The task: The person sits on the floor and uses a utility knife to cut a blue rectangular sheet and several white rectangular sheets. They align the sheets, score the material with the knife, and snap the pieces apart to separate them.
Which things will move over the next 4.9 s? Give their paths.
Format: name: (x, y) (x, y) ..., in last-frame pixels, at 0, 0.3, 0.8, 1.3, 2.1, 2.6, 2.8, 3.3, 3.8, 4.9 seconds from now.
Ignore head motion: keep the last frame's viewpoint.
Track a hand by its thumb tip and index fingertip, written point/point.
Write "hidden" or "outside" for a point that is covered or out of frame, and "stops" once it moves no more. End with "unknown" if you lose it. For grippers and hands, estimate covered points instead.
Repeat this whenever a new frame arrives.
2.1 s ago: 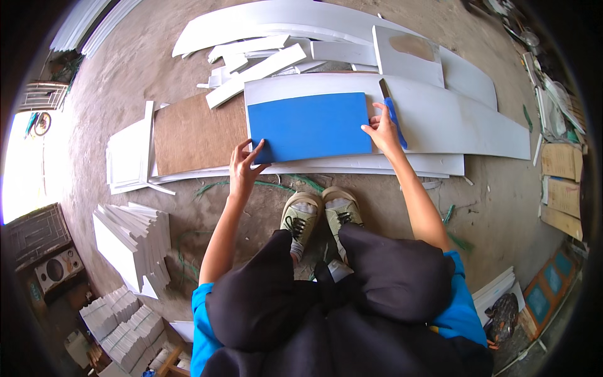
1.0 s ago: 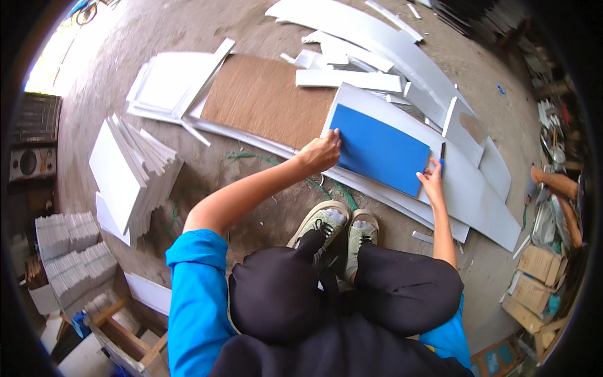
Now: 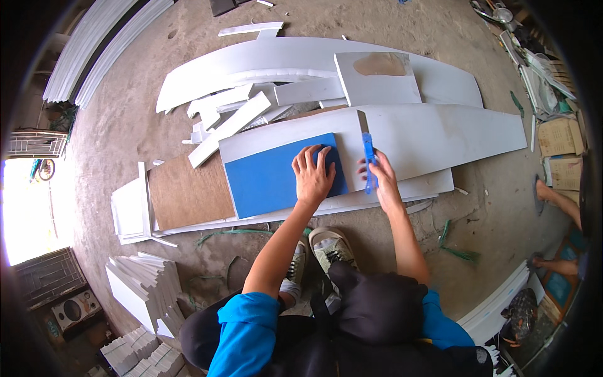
blue utility knife: (367, 151) (373, 153) (361, 158) (360, 157) (347, 152) (341, 148) (338, 145) (348, 185) (353, 203) (346, 155)
right hand: (371, 164)/(368, 150) (377, 151)/(363, 168) (366, 155)/(363, 179) (363, 155)/(362, 181) (348, 161)/(353, 154) (340, 157)/(349, 146) (337, 152)/(345, 143) (348, 191)/(354, 187) (351, 209)/(358, 201) (338, 143)/(340, 143)

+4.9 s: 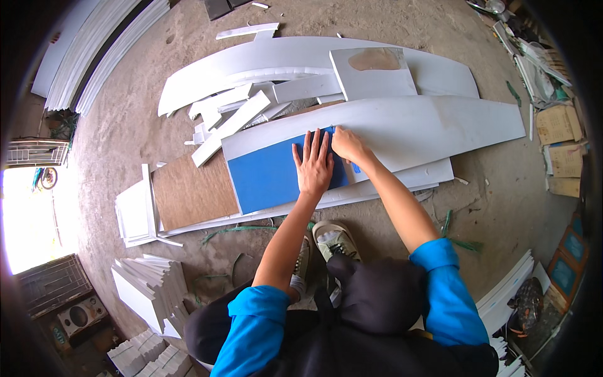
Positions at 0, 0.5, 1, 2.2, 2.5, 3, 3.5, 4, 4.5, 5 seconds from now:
blue utility knife: (345, 149) (355, 189) (343, 145) (350, 182) (350, 184) (351, 187) (353, 191) (337, 131) (336, 137) (354, 188)
left hand: (329, 155)/(326, 133) (330, 154)/(327, 132) (330, 156)/(326, 134) (338, 187)/(332, 155) (339, 185)/(332, 153) (338, 185)/(332, 153) (338, 185)/(332, 152) (339, 187)/(326, 149) stops
right hand: (336, 138)/(339, 138) (357, 192)/(359, 190) (335, 136)/(340, 137) (352, 187)/(355, 184) (348, 191)/(354, 186) (349, 195)/(356, 184) (353, 197)/(358, 190) (336, 137)/(342, 134) (337, 145)/(339, 145) (354, 196)/(357, 190)

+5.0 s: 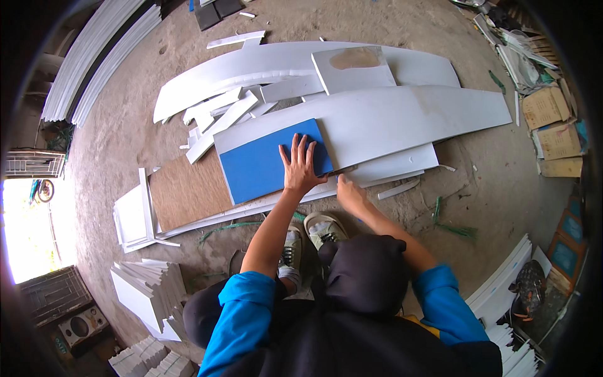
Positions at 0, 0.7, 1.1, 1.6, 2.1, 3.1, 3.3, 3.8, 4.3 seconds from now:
blue rectangular template board: (275, 161) (277, 158) (272, 145) (271, 139) (265, 143) (270, 151) stops
blue utility knife: (340, 180) (343, 157) (337, 140) (333, 133) (345, 141) (344, 156) (337, 143) (310, 119) (335, 174)
left hand: (326, 178)/(313, 142) (245, 173)/(217, 173) (238, 160)/(215, 160) (239, 155)/(212, 153) (300, 107)/(293, 97) (304, 116)/(298, 112) (301, 113)/(296, 114) stops
right hand: (341, 187)/(343, 182) (339, 144)/(336, 150) (335, 128)/(330, 133) (332, 121)/(328, 127) (343, 128)/(340, 135) (341, 148)/(339, 150) (334, 139)/(338, 140) (315, 123)/(317, 120) (336, 179)/(341, 179)

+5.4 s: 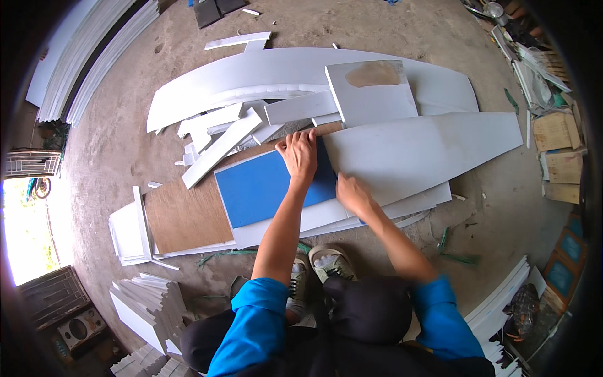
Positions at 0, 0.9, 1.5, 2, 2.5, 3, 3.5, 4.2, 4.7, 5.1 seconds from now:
blue rectangular template board: (275, 183) (276, 180) (276, 181) (273, 182) (276, 183) (278, 181) (278, 181) (252, 179) (185, 227) (176, 231)
blue utility knife: (338, 179) (326, 144) (350, 205) (355, 194) (326, 147) (340, 189) (351, 219) (328, 159) (236, 188) (327, 151)
long white foam sheet: (413, 154) (412, 150) (415, 155) (411, 155) (411, 155) (412, 155) (416, 157) (383, 153) stops
left hand: (313, 132)/(308, 134) (308, 131)/(307, 138) (308, 130)/(307, 136) (304, 129)/(302, 141) (306, 130)/(306, 142) (307, 129)/(305, 141) (308, 127)/(303, 137) (310, 165)/(301, 137) (225, 213)/(216, 193) (273, 156)/(263, 140)
right hand: (338, 182)/(342, 180) (330, 152)/(333, 147) (345, 194)/(347, 192) (357, 198)/(361, 197) (330, 154)/(332, 150) (343, 196)/(344, 196) (353, 229)/(356, 225) (322, 156)/(328, 156) (235, 193)/(240, 186) (318, 156)/(321, 148)

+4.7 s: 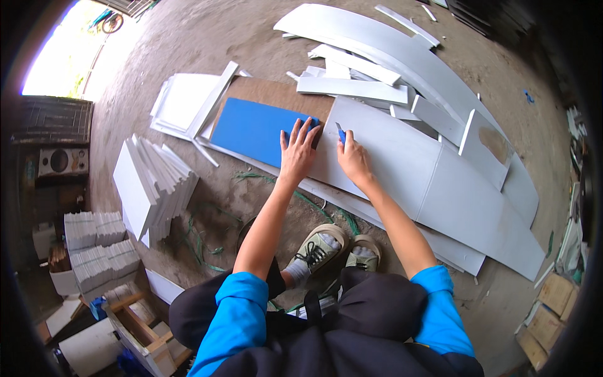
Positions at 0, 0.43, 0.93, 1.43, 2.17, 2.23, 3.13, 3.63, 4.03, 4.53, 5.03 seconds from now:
blue rectangular template board: (264, 133) (250, 131) stops
blue utility knife: (342, 136) (433, 168) (455, 199) (501, 208) (456, 201) (456, 200) (439, 185) (437, 180) (426, 181) (400, 191) (395, 193)
long white foam sheet: (457, 193) (457, 193) (483, 216) (516, 214) (514, 226) (514, 227) (513, 224) (514, 223) (512, 222) (515, 205) (511, 194)
left hand: (310, 149)/(319, 126) (395, 137)/(400, 119) (423, 169)/(427, 139) (454, 138)/(466, 107) (417, 166)/(427, 139) (417, 168)/(427, 141) (420, 167)/(429, 144) (419, 168)/(428, 149) (413, 167)/(423, 149) (415, 169)/(429, 151) (413, 162)/(430, 145)
right hand: (338, 140)/(346, 137) (425, 165)/(430, 161) (455, 204)/(461, 193) (484, 225)/(506, 207) (453, 219)/(459, 218) (448, 216)/(455, 214) (427, 201)/(440, 198) (426, 195)/(436, 198) (417, 197)/(424, 197) (396, 201)/(402, 200) (388, 202)/(396, 203)

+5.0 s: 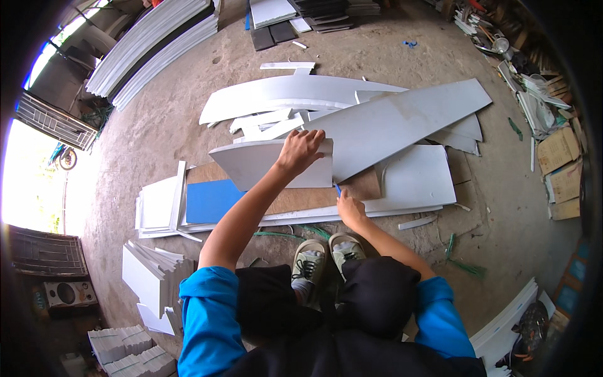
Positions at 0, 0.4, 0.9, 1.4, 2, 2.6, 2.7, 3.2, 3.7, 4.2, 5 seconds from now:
blue utility knife: (338, 190) (334, 178) (330, 182) (329, 173) (337, 175) hidden hidden hidden (328, 173) (300, 141) (344, 148)
short white rectangular foam panel: (266, 163) (258, 179) (263, 180) (256, 179) (254, 187) (271, 200) (271, 200) (264, 190) (255, 196) (263, 202) (293, 180)
left hand: (322, 156)/(321, 136) (313, 166)/(316, 151) (310, 165)/(312, 154) (305, 159)/(308, 145) (303, 170)/(308, 155) (311, 200)/(318, 180) (312, 199)/(319, 180) (303, 183)/(306, 172) (272, 171)/(268, 160) (265, 169)/(259, 159) (235, 216)/(230, 226)
right hand: (337, 200)/(345, 197) (334, 185)/(342, 183) (331, 190)/(337, 189) (330, 179)/(336, 178) (336, 183)/(342, 182) (331, 185)/(335, 179) (331, 187)/(334, 181) (325, 182)/(330, 180) (329, 177)/(334, 173) (290, 156)/(295, 147) (331, 148)/(337, 147)

